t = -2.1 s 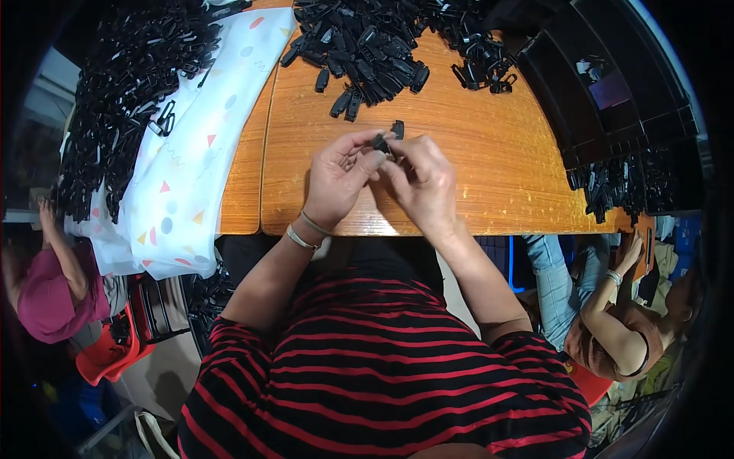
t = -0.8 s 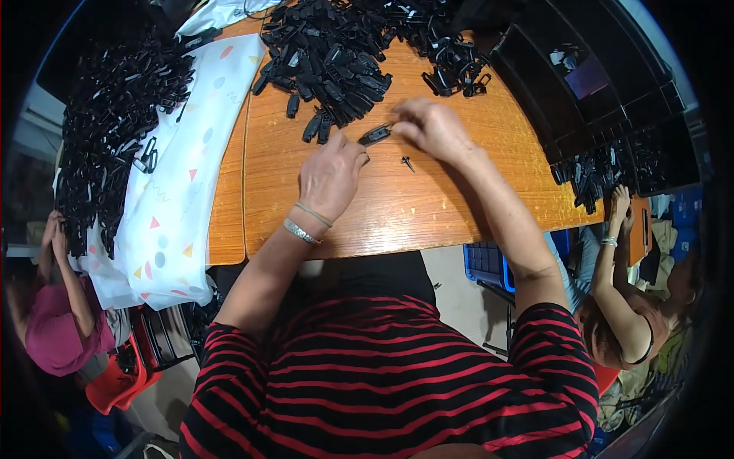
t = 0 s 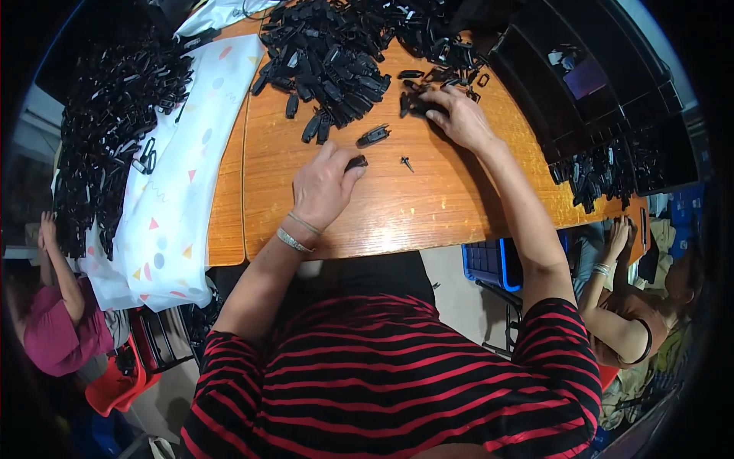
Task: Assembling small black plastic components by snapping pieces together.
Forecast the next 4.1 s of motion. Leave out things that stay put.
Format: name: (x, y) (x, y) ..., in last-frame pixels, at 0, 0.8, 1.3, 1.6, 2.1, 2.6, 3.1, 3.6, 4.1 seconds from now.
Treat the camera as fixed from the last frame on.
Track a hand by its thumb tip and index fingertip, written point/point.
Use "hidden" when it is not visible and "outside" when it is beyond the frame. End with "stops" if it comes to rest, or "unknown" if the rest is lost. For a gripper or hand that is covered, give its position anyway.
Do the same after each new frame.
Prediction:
black plastic clip body: (358, 162) (348, 148) (357, 149) (366, 157) (362, 154) (352, 171) (341, 189) hidden hidden
black plastic loop frame: hidden (414, 131) (395, 132) (381, 154) (375, 158) (363, 177) hidden hidden hidden
left hand: (358, 169)/(355, 157) (352, 154)/(348, 142) (357, 153)/(356, 139) (364, 163)/(365, 147) (357, 164)/(358, 147) (356, 183)/(355, 162) (335, 188)/(349, 183) (215, 291)/(213, 290) (372, 135)/(367, 123)
right hand: (432, 111)/(428, 92) (415, 139)/(421, 129) (393, 143)/(400, 137) (382, 153)/(380, 140) (371, 168)/(375, 148) (361, 186)/(367, 169) (338, 210)/(345, 173) (316, 228)/(314, 202) (405, 151)/(402, 136)

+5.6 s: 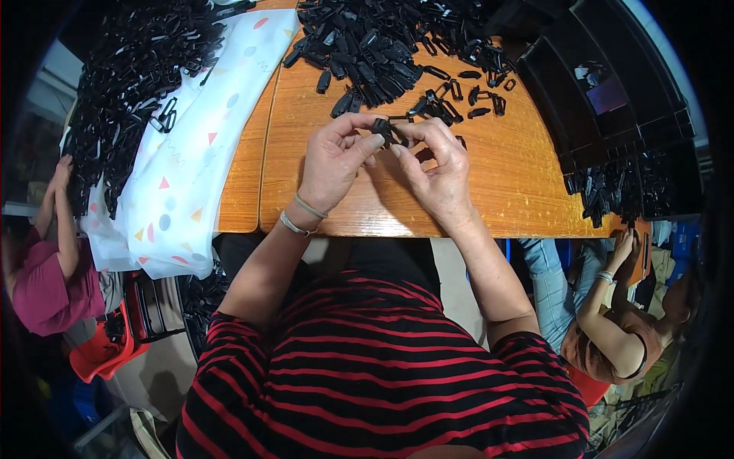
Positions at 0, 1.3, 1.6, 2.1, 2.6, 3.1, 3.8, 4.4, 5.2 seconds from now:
black plastic clip body: (342, 104) (339, 96) (335, 111) (369, 141) (368, 138) (356, 168) hidden hidden hidden
black plastic clip body: hidden (355, 112) (355, 112) (355, 112) (355, 112) (355, 112) (355, 112) (360, 111) (367, 150)
black plastic loop frame: (461, 143) (457, 153) (438, 150) (385, 141) (383, 144) (365, 174) hidden hidden hidden
black plastic loop frame: (400, 119) (400, 119) (400, 119) (400, 119) (400, 119) (400, 119) (400, 119) (413, 123) (372, 139)
left hand: (380, 139)/(381, 122) (329, 107)/(342, 100) (332, 119)/(337, 107) (372, 156)/(378, 139) (364, 149)/(365, 129) (353, 164)/(364, 155) (227, 234)/(227, 228) (354, 116)/(353, 110) (361, 150)/(369, 133)
right hand: (397, 149)/(400, 131) (459, 158)/(468, 148) (439, 158)/(448, 151) (384, 153)/(388, 137) (384, 156)/(386, 136) (358, 186)/(369, 154) (368, 153)/(369, 133) (401, 126)/(399, 112) (375, 153)/(380, 133)

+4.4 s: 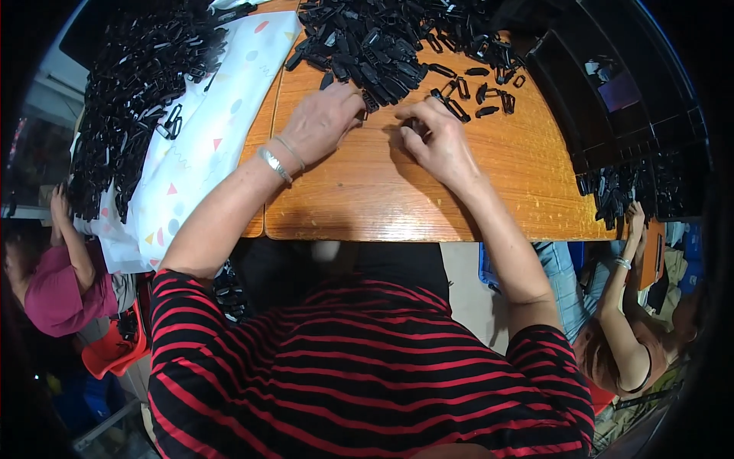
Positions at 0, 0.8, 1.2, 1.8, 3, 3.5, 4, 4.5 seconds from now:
black plastic clip body: (361, 114) (368, 154) (368, 174) (357, 152) hidden hidden hidden hidden
black plastic clip body: hidden (340, 93) (340, 93) (340, 93) (348, 106) (373, 115) (380, 117) (376, 126)
black plastic loop frame: (413, 126) (370, 145) (363, 151) (362, 157) hidden hidden hidden hidden
black plastic loop frame: hidden hidden hidden hidden (424, 108) (416, 122) (398, 113) (391, 131)
left hand: (356, 118)/(355, 112) (363, 154)/(371, 136) (360, 159)/(374, 149) (354, 161)/(358, 138) (360, 105)/(362, 105) (369, 120)/(368, 110) (385, 117)/(385, 114) (372, 120)/(375, 115)
right hand: (405, 128)/(401, 113) (377, 156)/(381, 136) (377, 164)/(379, 142) (371, 168)/(375, 148) (421, 114)/(425, 101) (423, 134)/(421, 127) (404, 114)/(408, 107) (399, 138)/(392, 120)

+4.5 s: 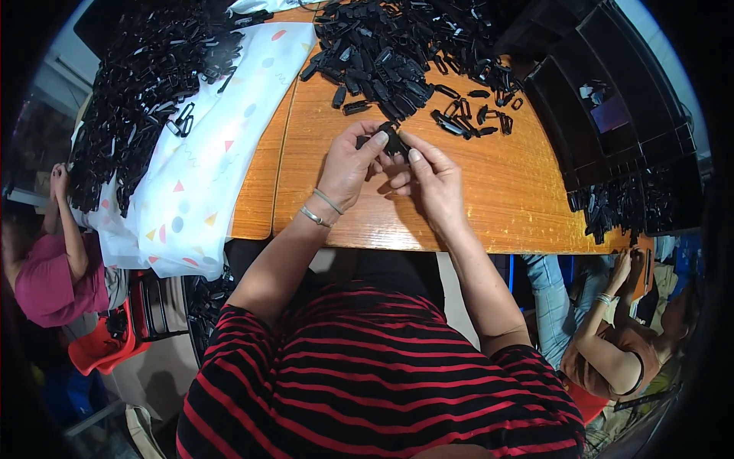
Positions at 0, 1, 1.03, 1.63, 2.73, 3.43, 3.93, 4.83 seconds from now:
black plastic clip body: (388, 140) (372, 167) (372, 173) hidden hidden hidden hidden hidden
black plastic clip body: (357, 108) (357, 108) (357, 108) (357, 108) (381, 137) (371, 141) (370, 151) hidden
black plastic loop frame: (400, 146) (382, 174) (380, 181) hidden hidden hidden hidden hidden
black plastic loop frame: (390, 124) (390, 124) (390, 124) (390, 124) (397, 135) (388, 138) (381, 156) hidden
left hand: (384, 134)/(385, 130) (372, 170)/(377, 160) (367, 173)/(373, 165) (245, 265)/(242, 268) (374, 131)/(386, 126) (366, 143)/(370, 129) (366, 161)/(368, 138) (370, 134)/(372, 148)
right hand: (407, 152)/(401, 136) (376, 183)/(387, 164) (372, 187)/(384, 165) (332, 202)/(333, 187) (393, 146)/(397, 127) (385, 151)/(392, 133) (374, 166)/(382, 153) (390, 177)/(395, 157)

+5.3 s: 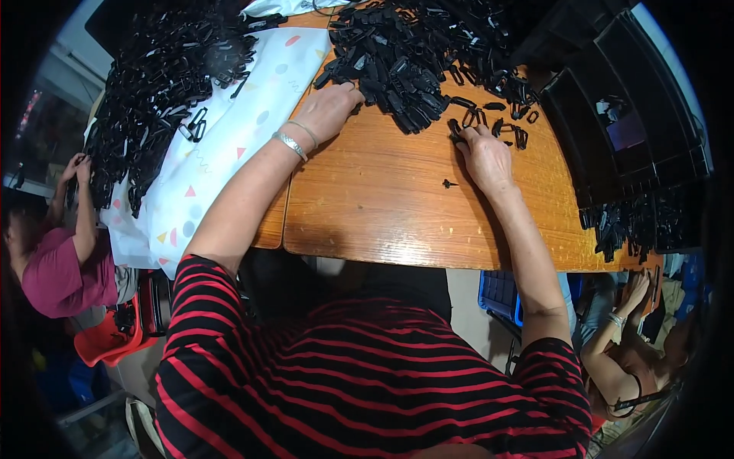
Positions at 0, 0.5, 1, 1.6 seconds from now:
black plastic clip body: (357, 104) (367, 133) (383, 147) (390, 156)
black plastic loop frame: (456, 138) (435, 171) (436, 163) (404, 159)
left hand: (348, 108)/(355, 100) (363, 137)/(362, 127) (379, 146)/(381, 135) (383, 160)/(388, 143)
right hand: (463, 143)/(465, 135) (441, 165)/(442, 156) (447, 171)/(442, 156) (403, 172)/(407, 155)

